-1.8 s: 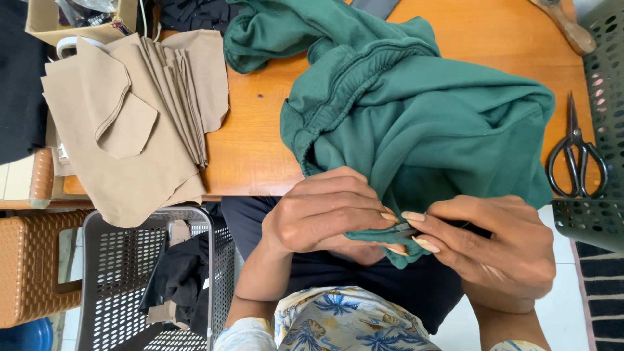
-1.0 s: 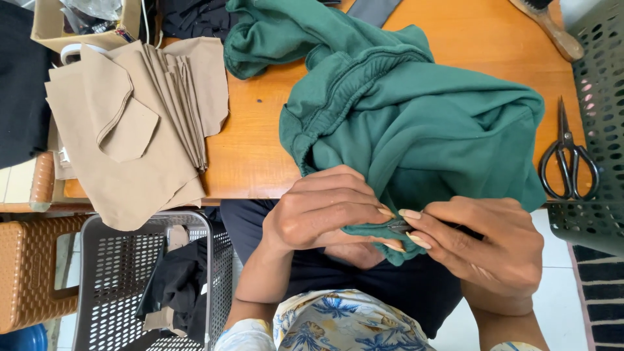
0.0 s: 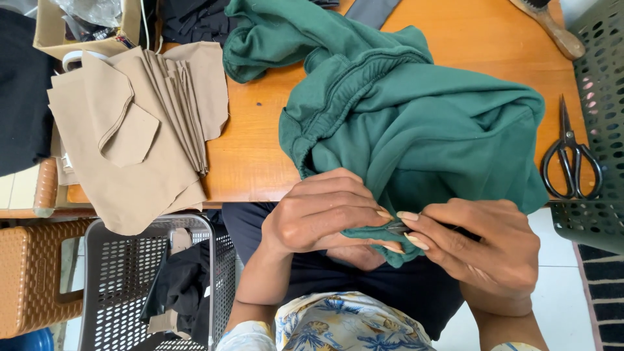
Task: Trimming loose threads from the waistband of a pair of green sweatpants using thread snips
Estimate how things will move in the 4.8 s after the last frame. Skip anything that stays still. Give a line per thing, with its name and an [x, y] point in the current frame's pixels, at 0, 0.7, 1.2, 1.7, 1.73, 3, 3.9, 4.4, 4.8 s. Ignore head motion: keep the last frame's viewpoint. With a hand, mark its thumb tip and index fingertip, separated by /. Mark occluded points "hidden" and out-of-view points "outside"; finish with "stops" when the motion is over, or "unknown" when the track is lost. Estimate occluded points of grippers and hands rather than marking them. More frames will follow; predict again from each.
black thread snips: [442, 226] [445, 246] [446, 210] [447, 205] [448, 204] [452, 234] [462, 239] [460, 251] [451, 222]
left hand: [368, 233]/[380, 215] [374, 234]/[382, 215] [372, 232]/[364, 201] [374, 206]/[320, 171] [372, 202]/[308, 166] [372, 216]/[363, 220] [384, 227]/[360, 236] [363, 217]/[354, 215] [372, 208]/[356, 221]
right hand: [426, 238]/[415, 218] [388, 276]/[410, 208] [405, 191]/[413, 210] [393, 214]/[407, 187] [394, 212]/[409, 184] [393, 218]/[410, 202] [431, 214]/[418, 218] [421, 226]/[423, 230] [412, 213]/[414, 195]

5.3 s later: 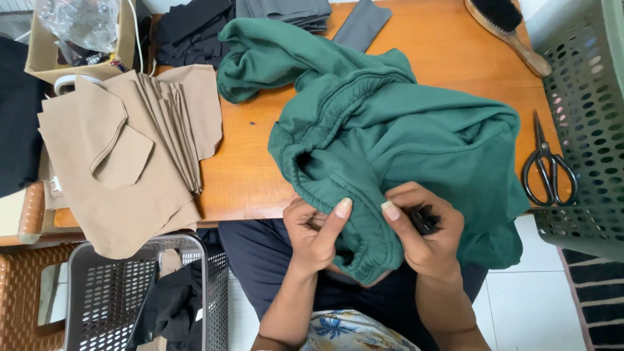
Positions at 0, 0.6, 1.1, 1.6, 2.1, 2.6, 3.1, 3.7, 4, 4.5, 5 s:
green sweatpants: [390, 142] [392, 138] [394, 139] [395, 136] [392, 138] [392, 138] [391, 138] [392, 137] [389, 136] [390, 136] [393, 128]
black thread snips: [423, 219] [406, 221] [458, 200] [425, 215] [421, 211] [419, 208] [438, 226] [404, 217] [398, 213] [407, 207] [391, 173]
left hand: [342, 208]/[340, 225] [372, 201]/[362, 223] [360, 206]/[353, 222] [353, 192]/[328, 221] [336, 192]/[340, 199] [334, 192]/[336, 190] [318, 178]/[322, 180] [331, 177]/[336, 176] [329, 173]/[332, 172] [330, 175]/[331, 173] [328, 198]/[334, 210]
right hand: [383, 201]/[386, 202] [365, 194]/[365, 188] [431, 172]/[417, 191] [387, 202]/[395, 180] [380, 198]/[384, 192] [381, 198]/[385, 185] [393, 215]/[395, 201] [357, 219]/[364, 199] [368, 196]/[367, 212] [376, 194]/[379, 213] [358, 164]/[360, 146]

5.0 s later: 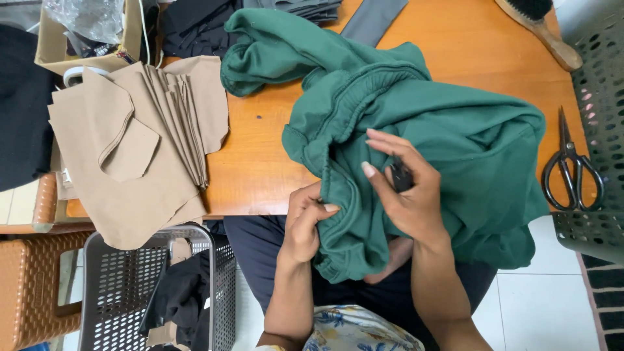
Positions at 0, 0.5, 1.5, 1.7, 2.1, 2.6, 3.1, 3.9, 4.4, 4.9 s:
green sweatpants: [405, 129] [420, 135] [405, 149] [404, 151] [396, 150] [397, 140] stops
black thread snips: [401, 176] [380, 144] [459, 98] [461, 98] [438, 102] [429, 205] [438, 211] [471, 216] [442, 239] [474, 185]
left hand: [334, 200]/[340, 213] [315, 202]/[314, 203] [295, 205]/[293, 206] [303, 214]/[291, 217] [327, 215]/[326, 222] [334, 193]/[336, 153] [350, 169]/[321, 102] [342, 200]/[330, 172] [349, 189]/[340, 151] [375, 223]/[371, 220]
right hand: [366, 166]/[368, 147] [352, 131]/[354, 133] [424, 79]/[432, 85] [426, 77]/[433, 87] [405, 86]/[411, 86] [388, 186]/[398, 177] [401, 195]/[409, 198] [429, 189]/[436, 177] [401, 218]/[412, 213] [437, 156]/[442, 156]

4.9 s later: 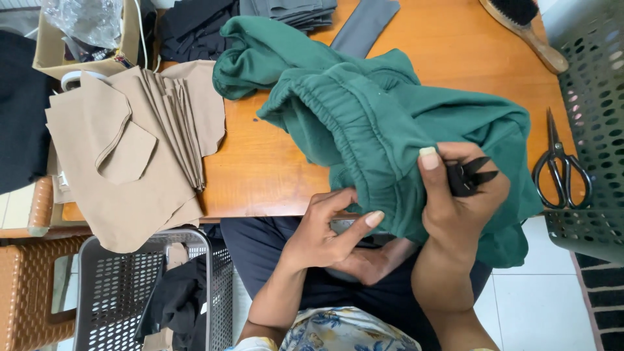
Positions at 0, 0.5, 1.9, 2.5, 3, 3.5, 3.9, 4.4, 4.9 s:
black thread snips: [466, 177] [450, 238] [417, 242] [403, 253] [421, 218] [434, 212] [432, 209] [428, 212] [422, 233]
left hand: [370, 217]/[366, 214] [380, 192]/[364, 201] [363, 211]/[347, 169] [368, 207]/[346, 160] [369, 211]/[355, 182] [366, 213]/[352, 178] [365, 206]/[351, 172] [368, 208]/[352, 175] [373, 206]/[355, 176]
right hand: [430, 150]/[435, 150] [408, 210]/[429, 194] [387, 191]/[383, 187] [402, 194]/[374, 199] [381, 184]/[387, 193] [397, 183]/[394, 191] [384, 210]/[392, 184] [384, 184]/[389, 187] [409, 226]/[413, 201]

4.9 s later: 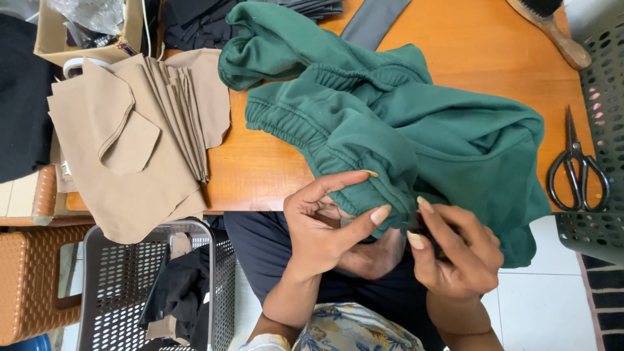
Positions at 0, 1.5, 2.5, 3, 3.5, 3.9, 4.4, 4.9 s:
black thread snips: [434, 239] [433, 223] [451, 214] [448, 238] [441, 191] [507, 125] [495, 136] [536, 102]
left hand: [384, 209]/[366, 177] [393, 209]/[373, 178] [381, 213]/[363, 175] [368, 194]/[322, 135] [324, 132]/[237, 82] [341, 169]/[292, 146] [370, 165]/[357, 160] [322, 184]/[338, 167]
right hand: [421, 232]/[425, 205] [413, 216]/[420, 202] [419, 207]/[425, 173] [398, 235]/[410, 232] [415, 172]/[426, 174] [478, 105]/[472, 115] [477, 101]/[466, 107] [527, 63]/[510, 77]

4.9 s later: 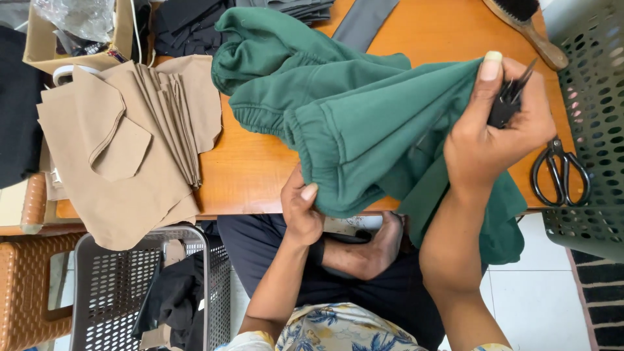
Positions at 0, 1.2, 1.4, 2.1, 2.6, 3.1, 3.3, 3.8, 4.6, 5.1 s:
green sweatpants: [375, 127] [370, 119] [369, 120] [363, 124] [359, 126] stops
black thread snips: [508, 99] [434, 201] [421, 192] [451, 141] [441, 132] [418, 233] [417, 233] [487, 213] [436, 218] [456, 188]
left hand: [311, 185]/[327, 168] [342, 145]/[350, 142] [343, 148]/[345, 143] [359, 188]/[364, 185] [363, 186]/[367, 186] [353, 185]/[331, 220] [355, 185]/[331, 217] [347, 179]/[344, 149] [373, 203]/[350, 160] [375, 196]/[375, 179]
right hand: [496, 64]/[483, 77] [378, 190]/[392, 170] [381, 172]/[395, 171] [420, 114]/[432, 126] [406, 110]/[419, 106] [380, 189]/[390, 182] [386, 186]/[391, 187] [451, 177]/[456, 188] [396, 188]/[410, 176] [401, 181]/[430, 185]

